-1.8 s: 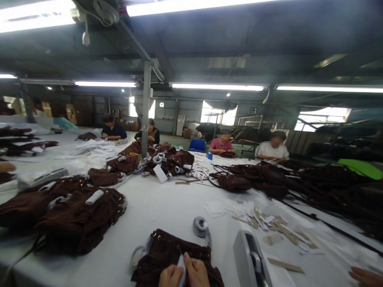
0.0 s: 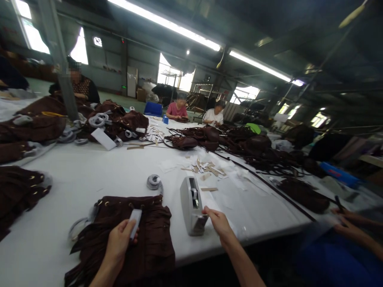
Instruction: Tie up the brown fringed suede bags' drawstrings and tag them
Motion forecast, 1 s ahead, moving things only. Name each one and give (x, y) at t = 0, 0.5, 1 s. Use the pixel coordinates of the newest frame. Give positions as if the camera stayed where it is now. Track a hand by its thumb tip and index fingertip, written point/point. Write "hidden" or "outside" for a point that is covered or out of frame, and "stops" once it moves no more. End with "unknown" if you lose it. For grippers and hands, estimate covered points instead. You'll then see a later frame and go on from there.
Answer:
strip of clear tape: (202, 211) (204, 216) (202, 223)
right hand: (206, 206)/(202, 211) (206, 213)/(205, 219) (202, 227)/(201, 234)

